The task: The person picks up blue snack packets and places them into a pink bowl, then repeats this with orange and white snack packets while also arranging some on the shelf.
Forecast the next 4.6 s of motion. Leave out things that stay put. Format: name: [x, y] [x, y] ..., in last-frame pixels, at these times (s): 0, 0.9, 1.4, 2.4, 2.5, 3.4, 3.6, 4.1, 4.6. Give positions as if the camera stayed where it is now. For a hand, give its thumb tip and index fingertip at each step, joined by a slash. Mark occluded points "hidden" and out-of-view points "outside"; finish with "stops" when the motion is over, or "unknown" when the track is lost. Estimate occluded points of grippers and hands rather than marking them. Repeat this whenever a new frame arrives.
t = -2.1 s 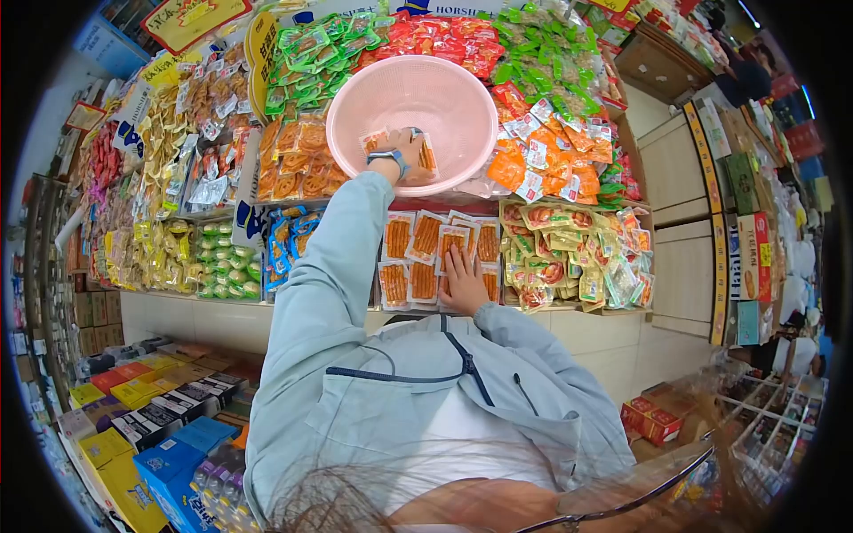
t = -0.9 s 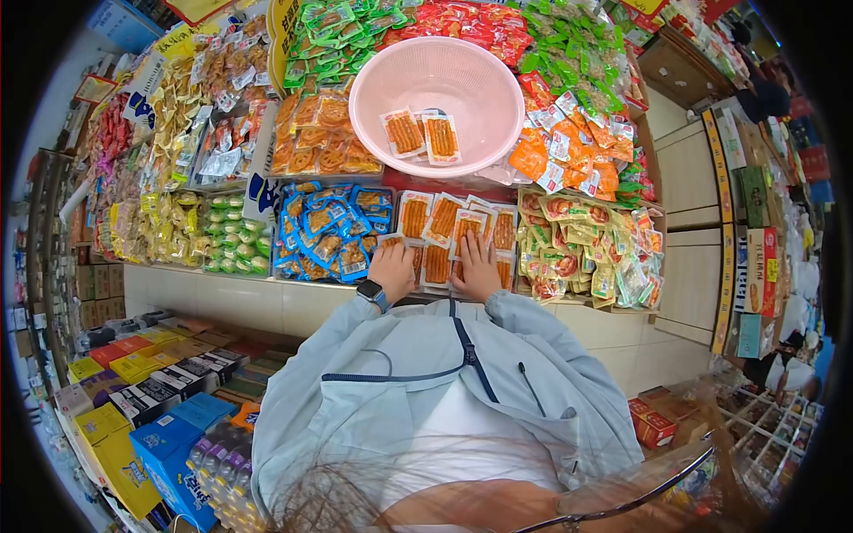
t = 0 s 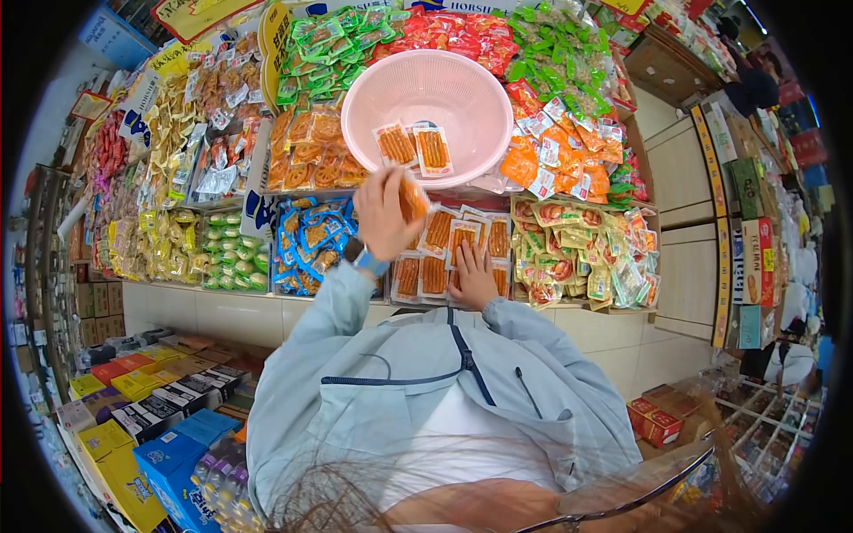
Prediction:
clear packet of orange snack sticks: [411, 196] [425, 148] stops
clear packet of orange snack sticks: [439, 229] [439, 229] [437, 228] [406, 146] [401, 144] [401, 144] [401, 144] hidden hidden
clear packet of orange snack sticks: [408, 228] [408, 228] [408, 228] [408, 228] [408, 228] [414, 221] [422, 202] [404, 147] [394, 149]
left hand: [421, 211]/[400, 167] [437, 267]/[441, 246] [445, 251]/[449, 209] [413, 161]/[406, 121] [421, 158]/[416, 120] [423, 249]/[425, 204] [427, 227]/[425, 175] [399, 166]/[398, 129] [430, 296]/[437, 262]

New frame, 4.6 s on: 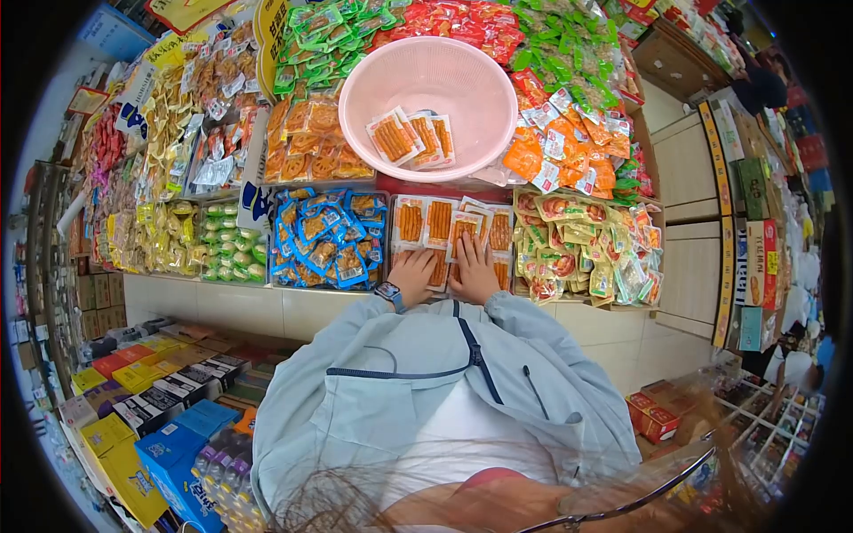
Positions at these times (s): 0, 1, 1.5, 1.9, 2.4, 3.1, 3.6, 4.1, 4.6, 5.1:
clear packet of orange snack sticks: [404, 263] [408, 267] [399, 133] stops
clear packet of orange snack sticks: [439, 221] [439, 221] [439, 221] [439, 221] [438, 219] [413, 127] [434, 126] stops
clear packet of orange snack sticks: [467, 233] [467, 233] [467, 233] [467, 233] [467, 233] [467, 233] [467, 233] [463, 235] [487, 195] [450, 142]
left hand: [429, 290]/[437, 255] [432, 292]/[437, 255] [408, 157]/[403, 113] [432, 193]/[425, 186] [442, 243]/[442, 202] [421, 147]/[401, 110] [432, 144]/[425, 117] [415, 280]/[414, 269] [415, 278]/[421, 257] [415, 286]/[415, 254]

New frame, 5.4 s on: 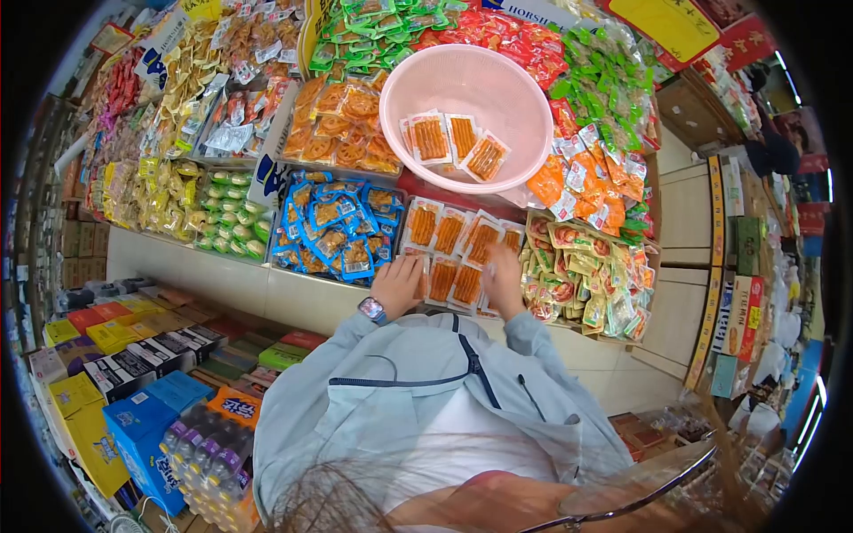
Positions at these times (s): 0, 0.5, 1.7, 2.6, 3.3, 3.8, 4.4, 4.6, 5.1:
clear packet of orange snack sticks: [413, 268] [436, 136] [443, 144] stops
clear packet of orange snack sticks: hidden hidden [520, 163] [494, 152] stops
clear packet of orange snack sticks: hidden [411, 269] [411, 269] [408, 268] [472, 151] stops
left hand: [417, 299]/[420, 259] [454, 169]/[453, 128] [436, 302]/[442, 267] [433, 302]/[437, 261] [467, 179]/[475, 135] [471, 211]/[476, 176] [418, 290]/[420, 254] [417, 286]/[421, 253] [434, 279]/[436, 238]
right hand: [483, 269]/[489, 245] [457, 305]/[470, 271] [519, 183]/[522, 164] [452, 307]/[468, 271] stops

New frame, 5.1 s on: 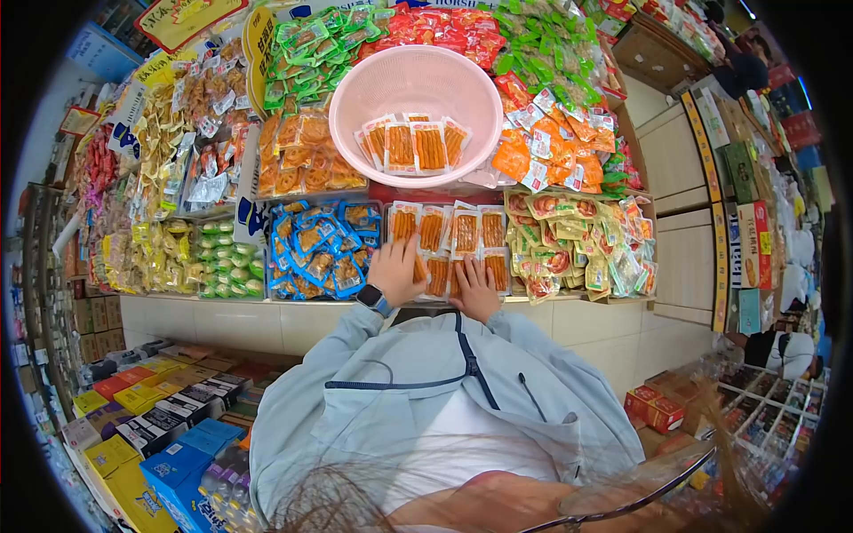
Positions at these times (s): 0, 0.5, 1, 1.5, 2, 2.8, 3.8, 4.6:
clear packet of orange snack sticks: [407, 263] [388, 140] [390, 147] [390, 147] [390, 147] hidden hidden hidden
clear packet of orange snack sticks: [404, 225] [404, 225] [404, 225] [404, 225] [402, 217] [397, 142] stops
clear packet of orange snack sticks: hidden [402, 277] [402, 277] [402, 277] [402, 277] [402, 277] [402, 277] [392, 248]
left hand: [421, 278]/[412, 237] [402, 168]/[395, 138] [421, 211]/[427, 191] [411, 245]/[413, 210] [409, 242]/[414, 201] [407, 159]/[404, 134] [410, 278]/[410, 260] [406, 282]/[405, 253]

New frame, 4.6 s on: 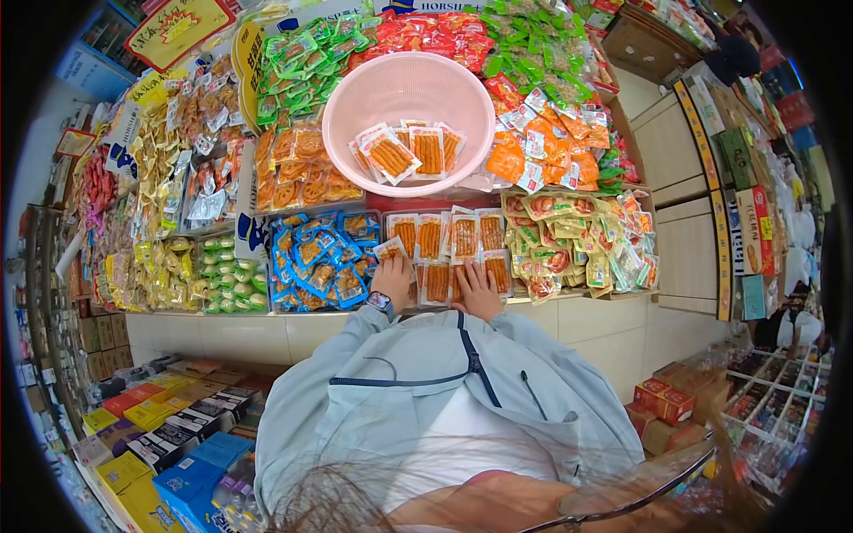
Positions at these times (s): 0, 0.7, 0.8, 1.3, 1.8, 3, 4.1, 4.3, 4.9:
clear packet of orange snack sticks: [392, 257] [391, 259] [395, 253] [398, 153] [404, 152] [404, 152] hidden hidden hidden
clear packet of orange snack sticks: hidden hidden hidden hidden hidden [420, 211] [397, 154] stops
clear packet of orange snack sticks: hidden hidden hidden hidden hidden hidden [417, 228] [415, 230] [421, 245]
left hand: [408, 289]/[405, 261] [403, 281]/[402, 254] [410, 280]/[409, 248] [420, 177]/[412, 157] [438, 207]/[438, 183] [432, 239]/[405, 191] [427, 247]/[432, 230] [409, 249]/[411, 226] [421, 262]/[427, 241]

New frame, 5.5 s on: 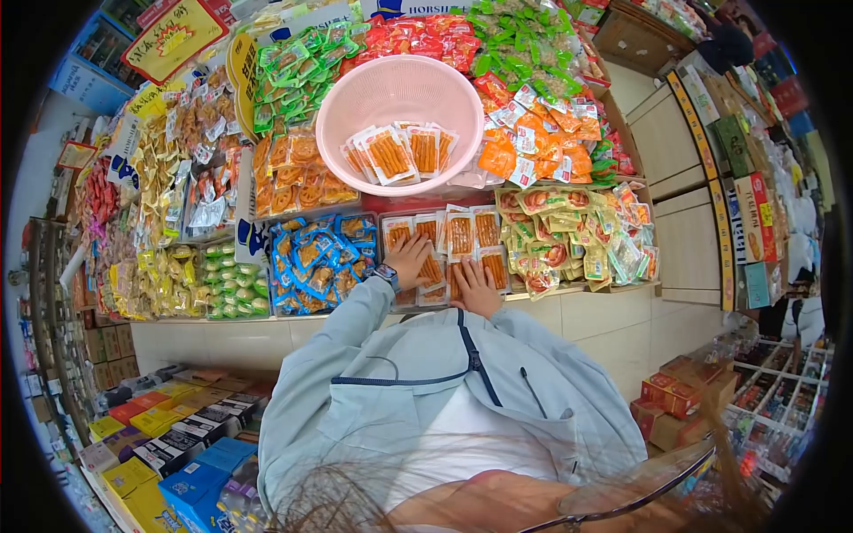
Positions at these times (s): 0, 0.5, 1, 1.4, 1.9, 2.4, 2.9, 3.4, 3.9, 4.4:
clear packet of orange snack sticks: [424, 264] [428, 269] [424, 260] [415, 133] [424, 145] stops
clear packet of orange snack sticks: [397, 236] [397, 236] [397, 236] [397, 236] [397, 236] [397, 236] [401, 242] [390, 155] [398, 153] [398, 153]
left hand: [426, 281]/[429, 244] [440, 289]/[424, 250] [437, 280]/[421, 241] [422, 153]/[411, 114] [431, 155]/[427, 129] [408, 269]/[403, 223] [412, 269]/[407, 222] [404, 179]/[389, 135] [412, 201]/[406, 172] [410, 271]/[403, 231]

